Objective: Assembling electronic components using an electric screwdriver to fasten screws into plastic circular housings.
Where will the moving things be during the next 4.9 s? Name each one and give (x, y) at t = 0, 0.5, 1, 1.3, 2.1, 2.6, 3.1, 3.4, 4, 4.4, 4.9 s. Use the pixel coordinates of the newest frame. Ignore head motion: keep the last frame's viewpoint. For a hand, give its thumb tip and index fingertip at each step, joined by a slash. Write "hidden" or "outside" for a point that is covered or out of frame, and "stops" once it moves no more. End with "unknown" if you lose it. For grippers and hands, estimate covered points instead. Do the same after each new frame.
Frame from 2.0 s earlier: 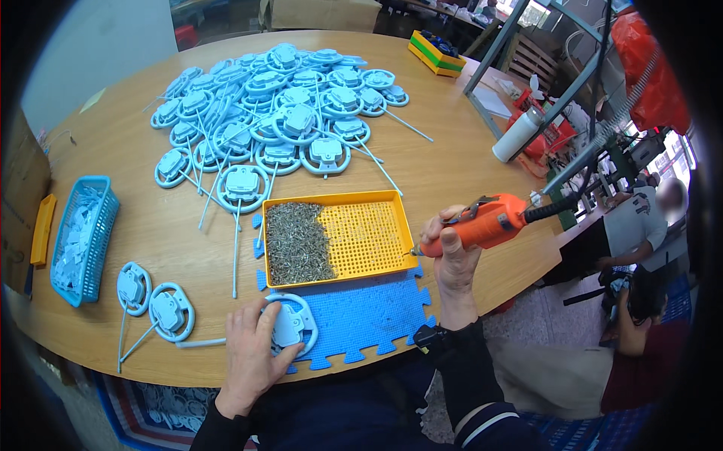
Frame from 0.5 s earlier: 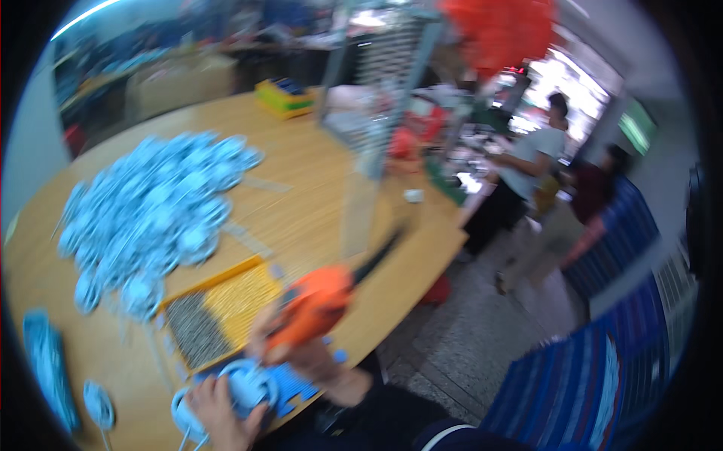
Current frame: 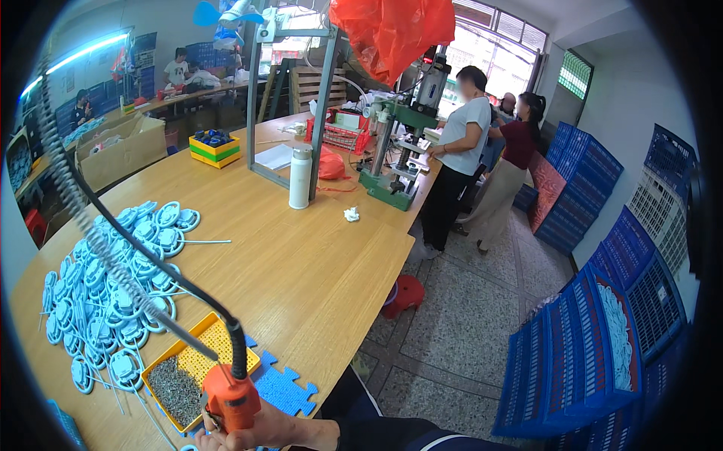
orange electric screwdriver: (230, 400) (270, 380) (232, 404) (224, 403) (235, 413) (238, 413) (256, 387) (225, 401) (216, 394) (215, 391) (226, 379)
left hand: outside/(239, 450) (265, 443)/(221, 424) (260, 444)/(223, 428) (260, 447)/(222, 430) outside outside (253, 445)/(225, 428) (256, 439)/(229, 425) (249, 429)/(240, 425) (257, 440)/(233, 425) unknown
right hand: (222, 443)/(205, 408) (262, 430)/(236, 397) (235, 441)/(213, 410) (223, 443)/(208, 416) outside/(211, 433) outside/(215, 429) (244, 436)/(225, 403) (228, 433)/(211, 406) (215, 430)/(206, 407) (213, 429)/(203, 407) (231, 405)/(217, 383)

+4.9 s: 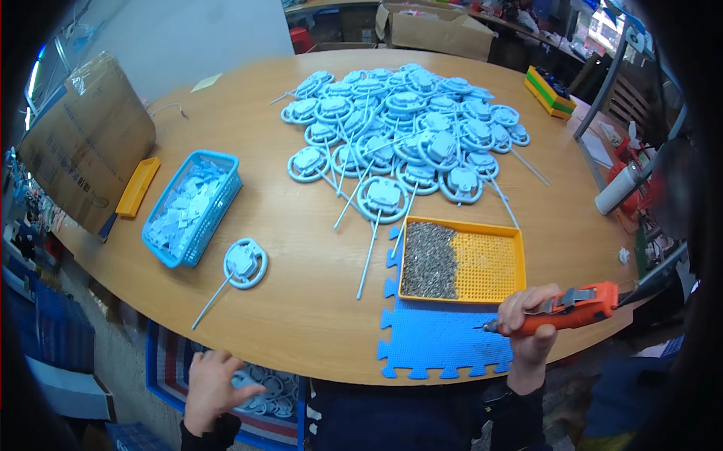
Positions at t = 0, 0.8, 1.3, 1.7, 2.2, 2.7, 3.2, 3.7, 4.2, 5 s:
orange electric screwdriver: (561, 311) (532, 304) (558, 309) (579, 313) (603, 318) (583, 261) (581, 257) (578, 255) (580, 304) (584, 287)
light blue plastic wheel housing with rod: (244, 263) (244, 263) (244, 263) (244, 263) (244, 263) (244, 263) (387, 342) (388, 339) (396, 333) (405, 333)
light blue plastic wheel housing with rod: hidden hidden hidden hidden hidden (456, 359) (467, 345) (476, 331) (479, 330) (481, 335)
left hand: (262, 398)/(246, 368) (416, 351)/(425, 317) (432, 189)/(444, 156) (405, 173)/(417, 159) (318, 232)/(333, 204) (444, 387)/(475, 378) (456, 387)/(476, 352) (450, 360)/(476, 339) (475, 347)/(475, 313) (459, 359)/(456, 317)
right hand: (552, 337)/(532, 303) (517, 321)/(516, 271) (550, 364)/(559, 319) (546, 365)/(554, 328) (568, 334)/(565, 309) (561, 265)/(557, 249) (566, 262)/(557, 246) (563, 259)/(553, 245) (577, 325)/(551, 291) (566, 301)/(548, 273)

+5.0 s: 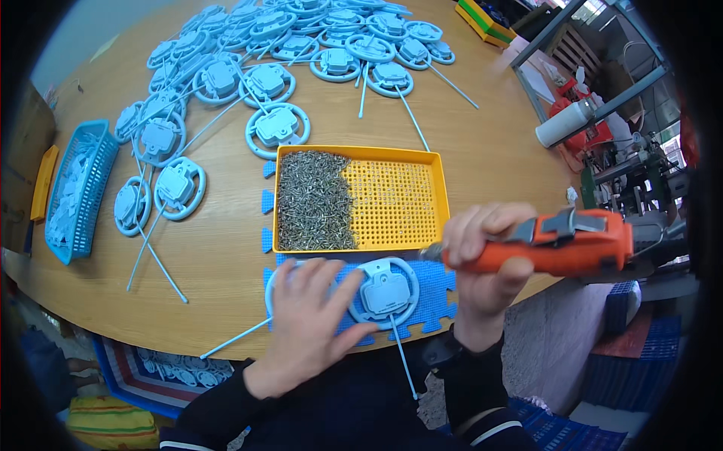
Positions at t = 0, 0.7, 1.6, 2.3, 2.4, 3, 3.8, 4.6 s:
orange electric screwdriver: (542, 245) (486, 166) (346, 342) (286, 338) (343, 341) (503, 165) (489, 327) (202, 386)
light blue plastic wheel housing with rod: (299, 293) (315, 299) (327, 296) (322, 296) (311, 296) (207, 292) stops
light blue plastic wheel housing with rod: (179, 187) (179, 187) (179, 187) (179, 187) (179, 187) (178, 187) (312, 303) (309, 303)
left hand: (368, 326)/(352, 273) (325, 326)/(299, 277) (332, 321)/(308, 275) (316, 324)/(294, 277) (310, 326)/(288, 278) (183, 202)/(160, 179) (327, 327)/(303, 282) (326, 328)/(303, 283)
right hand: (512, 269)/(479, 217) (482, 217)/(457, 191) (389, 380)/(368, 288) (433, 341)/(405, 267) (473, 332)/(434, 260) (490, 218)/(468, 187) (528, 325)/(469, 240) (346, 336)/(341, 273)

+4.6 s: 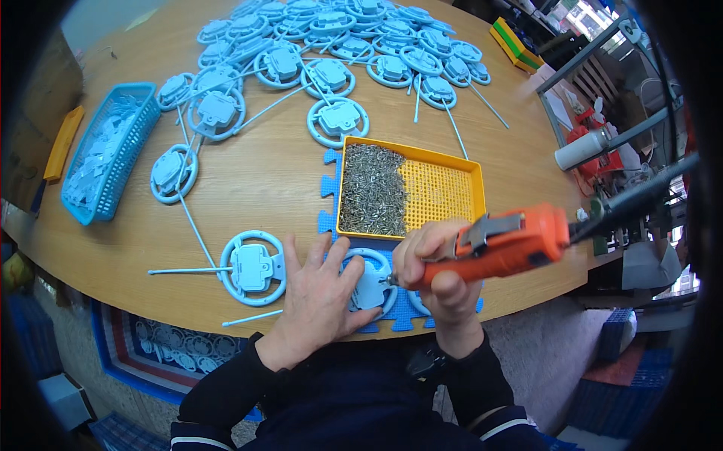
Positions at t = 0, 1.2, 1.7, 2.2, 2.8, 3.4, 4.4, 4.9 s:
orange electric screwdriver: (491, 248) hidden (593, 434) stops
left hand: (371, 310)/(358, 264) (220, 330)/(211, 299) (361, 357)/(345, 340) (440, 391)/(456, 380) (424, 420)/(451, 417) (396, 375)/(396, 371) (384, 363)/(386, 354) (210, 193)/(186, 158)
right hand: (444, 288)/(424, 245) (525, 287)/(538, 215) (485, 254)/(476, 213) unknown

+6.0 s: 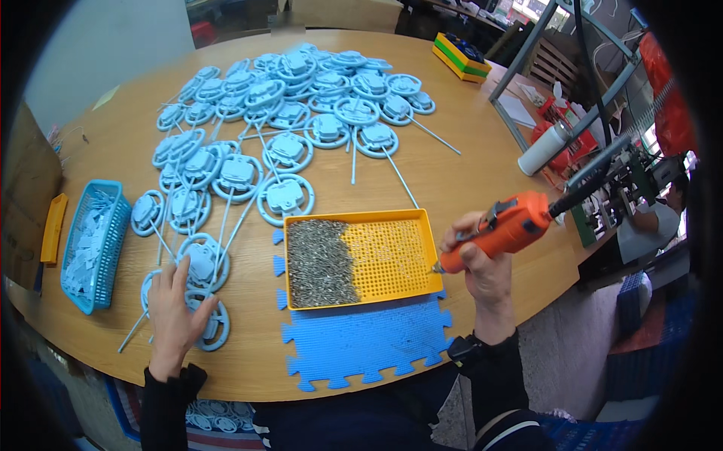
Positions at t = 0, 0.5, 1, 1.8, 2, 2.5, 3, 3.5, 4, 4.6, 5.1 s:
orange electric screwdriver: (499, 232) (503, 227) (505, 231) (481, 355) (432, 366) (478, 395) (471, 398) (450, 351) (454, 333) (513, 357) (448, 366)
light blue plastic wheel housing with rod: (207, 321) (238, 350) (344, 347) (344, 341) (340, 345) (346, 346) (351, 347) (355, 348) (393, 377) (358, 348) (348, 343)
left hand: (210, 305)/(187, 262) (244, 364)/(226, 338) (338, 380)/(336, 341) (359, 370)/(351, 366) (357, 368)/(356, 344) (344, 378)/(352, 370) (330, 360)/(328, 333) (347, 359)/(344, 318) outside (357, 371)/(343, 325) (356, 363)/(345, 325)
right hand: (461, 250)/(458, 224) (478, 240)/(470, 222) (479, 240)/(472, 226) (416, 410)/(397, 363) (382, 410)/(374, 362) (410, 445)/(412, 370) (397, 445)/(418, 380) (394, 380)/(391, 337) (394, 363)/(388, 307) (471, 364)/(443, 315) (405, 389)/(389, 336)

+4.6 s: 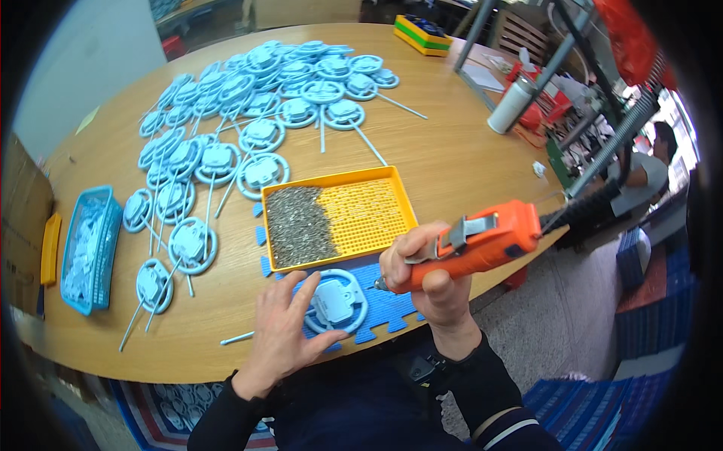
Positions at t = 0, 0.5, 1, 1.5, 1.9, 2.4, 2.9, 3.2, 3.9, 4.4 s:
orange electric screwdriver: (469, 247) (423, 271) (324, 285) (386, 240) (402, 227) (451, 172) (444, 172) (446, 174) (442, 264) (433, 268)
light blue plastic wheel housing with rod: (334, 302) (327, 304) (274, 301) (228, 295) (194, 302) stops
light blue plastic wheel housing with rod: (192, 245) (192, 245) (192, 245) (192, 245) (178, 247) (189, 242) (324, 300) (330, 304) (343, 300) (342, 299)
left hand: (341, 332)/(319, 284) (341, 327)/(323, 287) (338, 325)/(315, 285) (240, 321)/(212, 277) (188, 260)/(176, 229) (198, 266)/(183, 229) (337, 341)/(324, 295) (345, 341)/(322, 297) (360, 325)/(337, 285) (359, 324)/(338, 284)
right hand: (439, 283)/(405, 246) (375, 321)/(356, 275) (300, 318)/(299, 273) (351, 280)/(352, 243) (373, 259)/(372, 214) (429, 182)/(418, 172) (416, 179)/(409, 174) (419, 182)/(412, 176) (419, 305)/(389, 266) (383, 311)/(372, 272)

